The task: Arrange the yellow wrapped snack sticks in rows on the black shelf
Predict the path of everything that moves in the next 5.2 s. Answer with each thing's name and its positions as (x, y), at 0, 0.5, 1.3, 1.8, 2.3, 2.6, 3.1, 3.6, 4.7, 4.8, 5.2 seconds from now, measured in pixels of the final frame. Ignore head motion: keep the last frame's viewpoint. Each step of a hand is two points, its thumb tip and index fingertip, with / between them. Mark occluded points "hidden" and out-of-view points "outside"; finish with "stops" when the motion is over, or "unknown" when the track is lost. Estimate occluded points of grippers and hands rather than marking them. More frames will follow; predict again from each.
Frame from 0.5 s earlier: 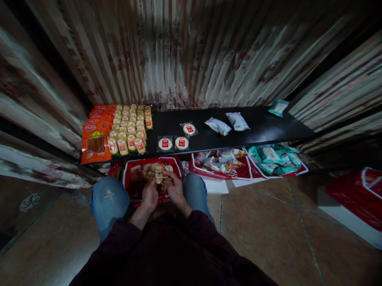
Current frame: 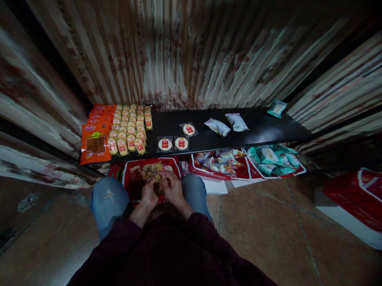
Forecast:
yellow wrapped snack stick: (158, 174) (157, 168) (158, 166) (158, 158) (156, 148) (156, 143) (155, 134) (154, 128) (150, 127) stops
left hand: (156, 178)/(156, 176) (157, 175)/(156, 171) (158, 178)/(157, 173) (155, 171)/(154, 162) (154, 160)/(154, 150) (154, 154)/(154, 144) (154, 144)/(154, 137) (155, 136)/(155, 132) (155, 132)/(156, 129) stops
right hand: (164, 179)/(158, 175) (163, 176)/(160, 170) (160, 172)/(158, 167) (162, 162)/(160, 156) (160, 153)/(157, 146) (159, 149)/(157, 142) (158, 140)/(155, 134) (157, 134)/(154, 128) (156, 130)/(151, 126) stops

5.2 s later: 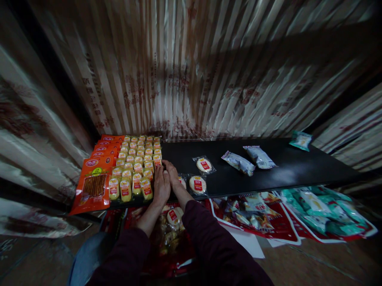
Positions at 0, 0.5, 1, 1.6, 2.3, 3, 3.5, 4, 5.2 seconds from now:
left hand: (165, 172)/(164, 166) (167, 177)/(167, 171) (171, 194)/(172, 186) (173, 215)/(176, 206) unknown
right hand: (165, 167)/(159, 160) (171, 174)/(166, 164) (175, 188)/(169, 177) (175, 211)/(167, 197) (165, 243)/(162, 238) unknown

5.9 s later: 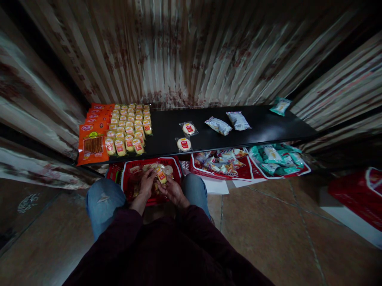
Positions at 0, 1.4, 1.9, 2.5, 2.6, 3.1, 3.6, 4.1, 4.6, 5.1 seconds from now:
yellow wrapped snack stick: (161, 176) (162, 167) (161, 168) (160, 167) (160, 166) (160, 164) (157, 159) (160, 160) (158, 157) (156, 152)
left hand: (157, 171)/(155, 169) (161, 169)/(159, 169) (159, 170)/(158, 168) (159, 170)/(158, 166) (159, 170)/(158, 166) (159, 165)/(156, 165) (153, 163)/(153, 161) (154, 164)/(156, 161) (156, 166)/(156, 160) (154, 162)/(154, 155)
right hand: (166, 176)/(164, 176) (167, 176)/(166, 168) (164, 179)/(163, 167) (164, 175)/(161, 167) (163, 176)/(160, 167) (167, 172)/(162, 163) (164, 166)/(160, 160) (160, 166)/(161, 160) (161, 159)/(160, 160) (158, 156)/(160, 153)

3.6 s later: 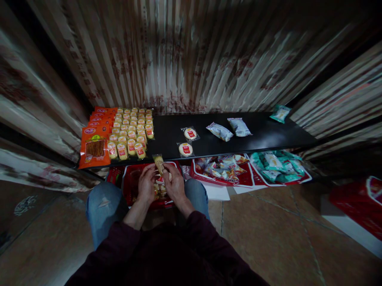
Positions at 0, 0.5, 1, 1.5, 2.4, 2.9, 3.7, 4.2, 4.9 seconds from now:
yellow wrapped snack stick: (159, 164) (162, 165) (160, 162) (158, 158) (156, 151) (157, 147) (154, 138) stops
left hand: (155, 168)/(155, 166) (156, 169)/(158, 166) (158, 171)/(158, 165) (156, 167)/(156, 160) (156, 159)/(155, 152) (156, 153)/(155, 147) (156, 147)/(156, 141) stops
right hand: (166, 171)/(162, 165) (162, 171)/(163, 165) (163, 165)/(162, 165) (160, 161)/(162, 158) (159, 154)/(159, 151) (160, 152)/(160, 145) (158, 148)/(156, 140) stops

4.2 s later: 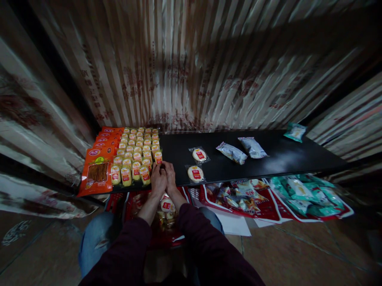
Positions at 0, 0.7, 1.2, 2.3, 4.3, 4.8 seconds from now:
left hand: (162, 169)/(162, 163) (161, 170)/(160, 163) (160, 170)/(159, 163) (165, 187)/(168, 180) (157, 224)/(159, 222) unknown
right hand: (163, 171)/(160, 162) (163, 170)/(160, 161) (162, 170)/(159, 161) (166, 180)/(161, 173) unknown

